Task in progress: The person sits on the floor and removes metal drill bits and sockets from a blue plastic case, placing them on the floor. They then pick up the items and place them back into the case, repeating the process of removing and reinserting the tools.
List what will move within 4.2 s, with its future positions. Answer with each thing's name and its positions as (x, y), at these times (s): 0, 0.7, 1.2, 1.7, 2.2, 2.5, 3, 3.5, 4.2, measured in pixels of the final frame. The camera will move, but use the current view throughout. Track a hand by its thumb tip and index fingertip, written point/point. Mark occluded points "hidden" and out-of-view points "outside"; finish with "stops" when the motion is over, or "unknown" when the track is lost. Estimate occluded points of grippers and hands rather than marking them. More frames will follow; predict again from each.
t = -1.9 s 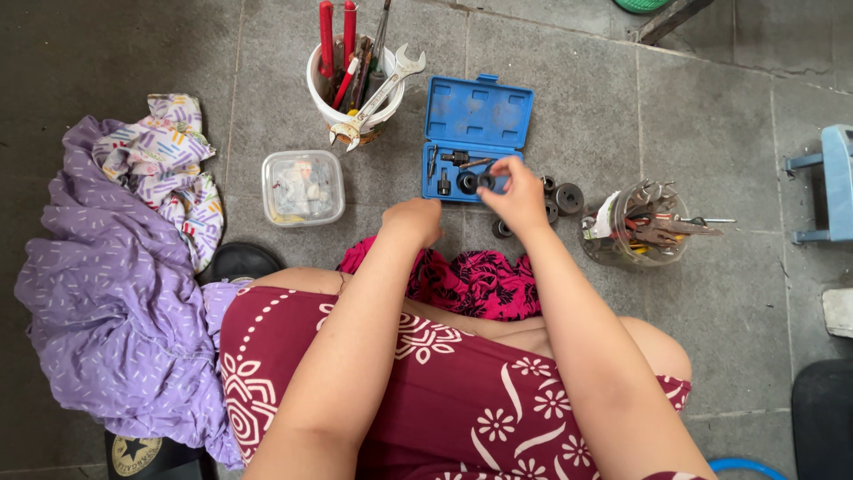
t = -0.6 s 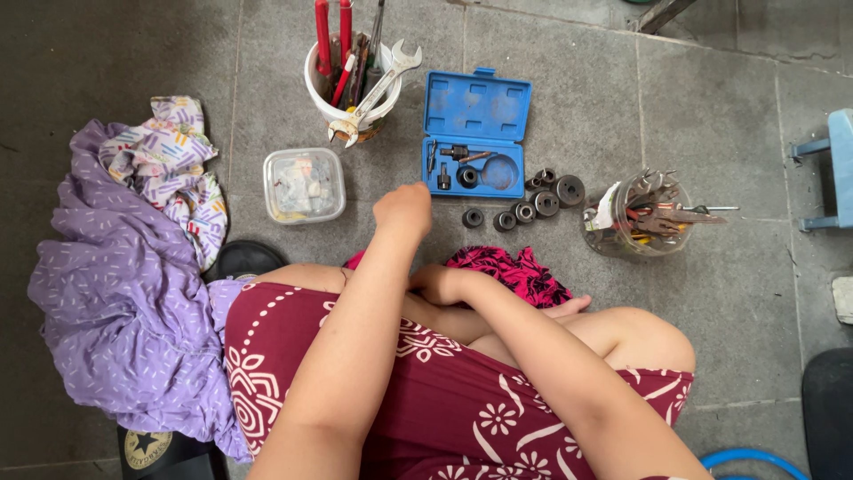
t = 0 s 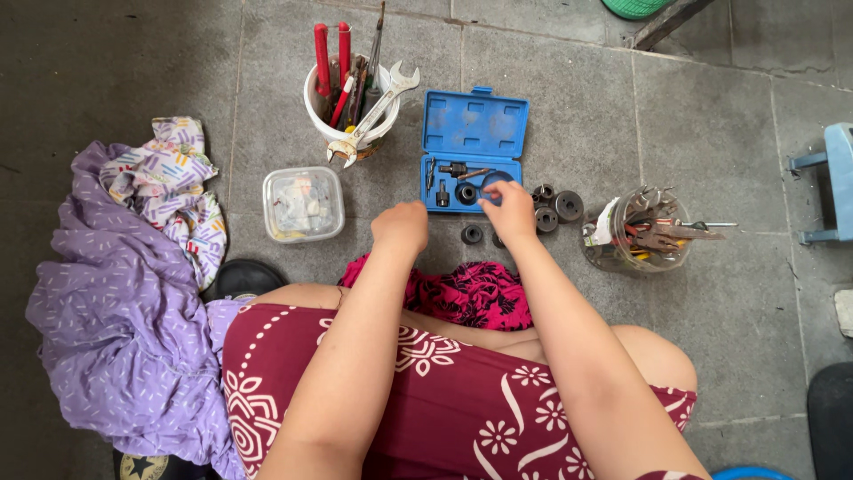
small black hole saw cup: (465, 193) (468, 191) (457, 224) (454, 230) stops
small black hole saw cup: hidden hidden (464, 193) (464, 193) (465, 193) (464, 191) (472, 190) (446, 244) (439, 245)
right hand: (480, 202)/(488, 192) (467, 200)/(479, 187) (460, 235)/(464, 216) (456, 235)/(465, 217) (468, 206)/(478, 188) (467, 205)/(474, 189) (474, 197)/(483, 183) (445, 251)/(444, 235) (471, 208)/(478, 194)

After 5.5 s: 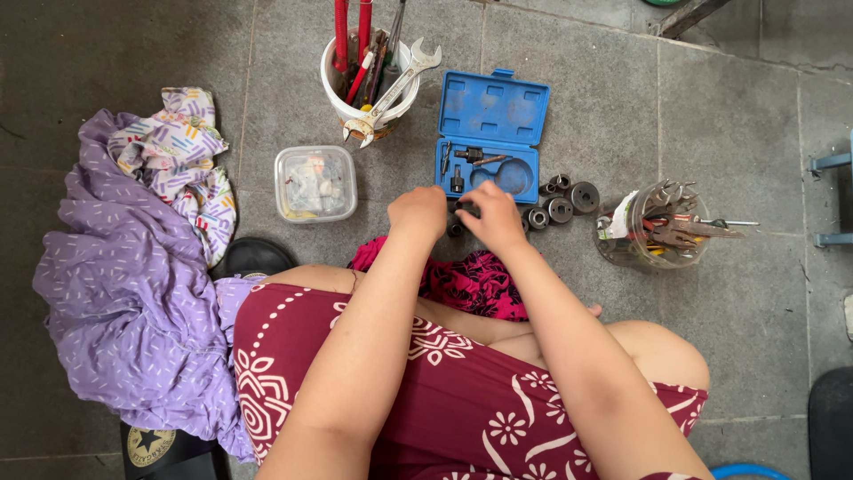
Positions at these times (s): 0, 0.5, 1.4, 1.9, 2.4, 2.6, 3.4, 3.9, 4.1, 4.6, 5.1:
long metal drill bit: (489, 160) (489, 160) (484, 161) (482, 164) (489, 169) (459, 184) (441, 196) hidden hidden hidden hidden
dark metal drill bit: (445, 159) (445, 159) (445, 159) (445, 159) (445, 159) (445, 159) (445, 159) (445, 159) (445, 159) (441, 153) (431, 185)
left hand: (430, 215)/(431, 202) (437, 218)/(432, 202) (430, 210)/(432, 201) (431, 211)/(432, 200) (426, 210)/(427, 198) (426, 209)/(424, 197) (427, 210)/(423, 197) (414, 211)/(412, 201) (412, 212)/(411, 201) (412, 211)/(411, 201) (415, 205)/(411, 197)
right hand: (460, 215)/(464, 201) (451, 221)/(457, 207) (488, 169)/(489, 157) (488, 169)/(490, 162) (496, 160)/(495, 161) (462, 186)/(462, 187) (436, 199)/(444, 193) (459, 170)/(465, 169) (447, 164)/(456, 165) (438, 162)/(447, 168) (430, 192)/(437, 194)

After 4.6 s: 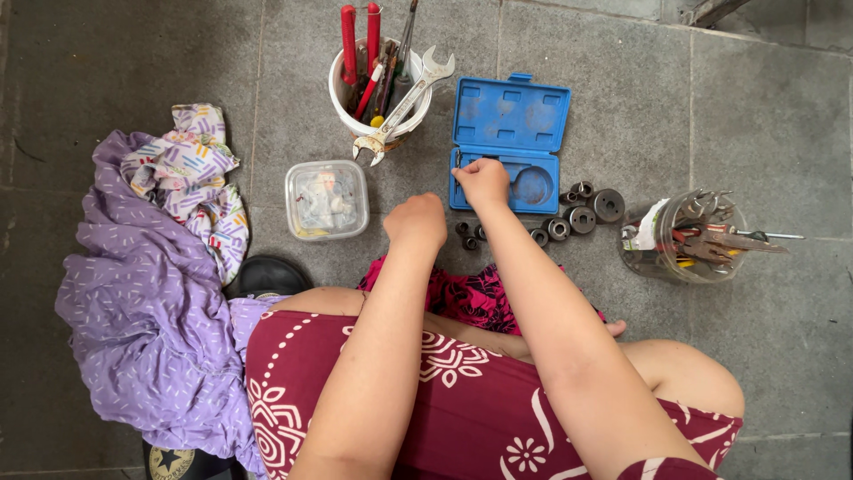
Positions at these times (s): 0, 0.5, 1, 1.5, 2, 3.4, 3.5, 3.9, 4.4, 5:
dark metal drill bit: (457, 164) (446, 197) hidden hidden hidden hidden hidden hidden hidden hidden
small dark metal arbor: (473, 190) (473, 190) (473, 190) (471, 187) (472, 189) (653, 233) (658, 241) (651, 232) (651, 241) (644, 241)
dark metal arbor nut: (474, 198) (474, 198) (474, 198) (472, 193) (473, 194) (740, 272) (744, 282) (739, 274) (738, 283) (726, 285)
right hand: (454, 170)/(463, 176) (446, 202)/(453, 203) (481, 191)/(487, 189) (467, 195)/(482, 195) (467, 196)/(478, 186) (607, 197)/(588, 189) (608, 201)/(594, 190) (621, 213)/(615, 182) (604, 230)/(603, 195) (596, 229)/(596, 189)

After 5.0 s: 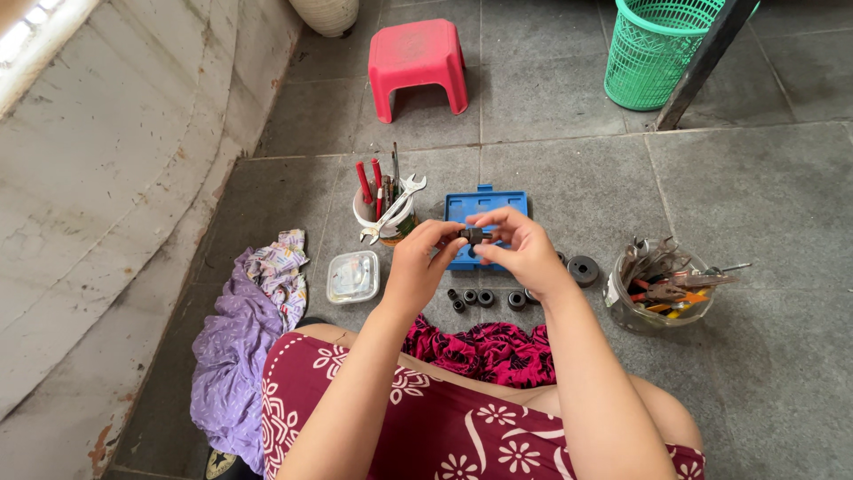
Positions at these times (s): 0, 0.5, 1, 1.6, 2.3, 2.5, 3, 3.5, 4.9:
left hand: (464, 243)/(459, 227) (463, 244)/(459, 227) (461, 244)/(457, 228) (460, 244)/(456, 227) (458, 243)/(455, 227) (460, 243)/(456, 226) (458, 244)/(454, 228) (458, 244)/(454, 229) (448, 233)/(452, 244)
right hand: (479, 246)/(477, 226) (477, 245)/(474, 227) (474, 243)/(472, 227) (472, 246)/(470, 228) (476, 252)/(473, 226) (473, 250)/(473, 227) (472, 246)/(474, 227) (472, 249)/(469, 225) (465, 257)/(467, 237)

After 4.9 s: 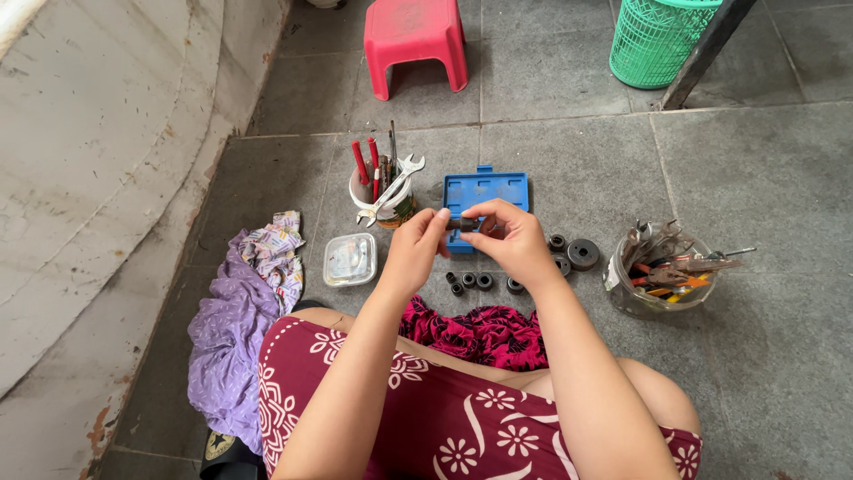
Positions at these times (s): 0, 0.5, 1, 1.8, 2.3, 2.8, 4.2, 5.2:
small dark metal arbor: (457, 224) (459, 226) (456, 222) (447, 217) (434, 222) (430, 277) (443, 294) (448, 296)
dark metal arbor nut: (468, 224) (467, 227) (465, 223) (479, 216) (474, 224) (476, 282) (463, 299) hidden
left hand: (447, 214)/(452, 226) (450, 222)/(448, 242) (446, 220)/(444, 241) (432, 214)/(435, 237) (427, 226)/(431, 226) (431, 284)/(426, 278) (439, 290)/(437, 285) (438, 278)/(435, 281)
right hand: (464, 239)/(467, 218) (465, 241)/(466, 221) (467, 238)/(467, 212) (481, 225)/(477, 209) (483, 227)/(476, 221) (479, 286)/(482, 275) (464, 310)/(465, 297) (459, 294)/(462, 279)

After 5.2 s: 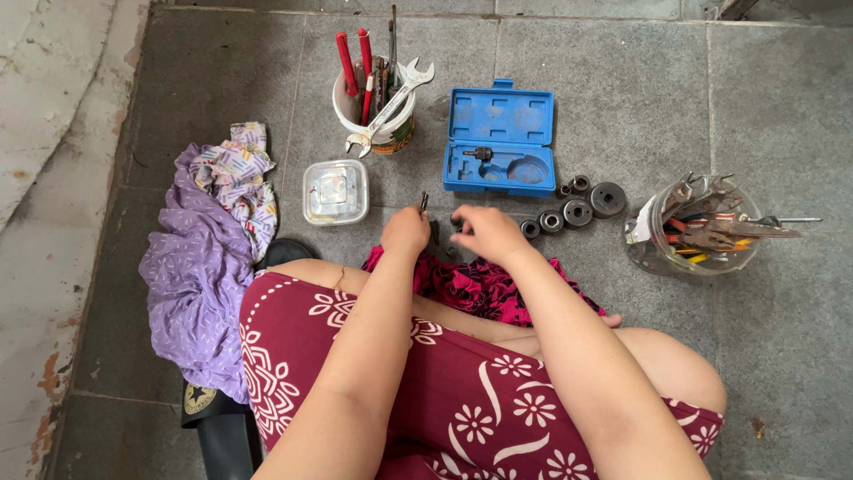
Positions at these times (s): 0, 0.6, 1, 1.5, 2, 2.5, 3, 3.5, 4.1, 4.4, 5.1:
large dark metal arbor: (480, 153) (480, 153) (480, 153) (481, 151) (482, 158) (486, 164) (486, 167) (506, 126) (582, 186) (608, 222) (556, 205)
blue plastic tool case: (500, 141) (500, 141) (500, 141) (500, 141) (500, 141) (500, 141) (500, 141) (495, 147) (546, 262) stops
left hand: (425, 214)/(420, 215) (447, 208)/(444, 208) (461, 197)/(458, 201) (465, 192)/(464, 199) (465, 195)/(465, 199) (471, 210)/(466, 213) (473, 213)/(468, 216) (462, 156)/(442, 114) (572, 218)/(589, 158) (583, 248)/(612, 199) (548, 227)/(565, 170)
right hand: (454, 239)/(457, 220) (505, 193)/(510, 185) (512, 162)/(514, 151) (492, 163)/(495, 149) (495, 173)/(501, 159) (500, 177)/(499, 161) (496, 180)/(500, 165) (511, 146)/(522, 129) (635, 158)/(598, 153) (644, 165)/(591, 199) (596, 206)/(592, 162)

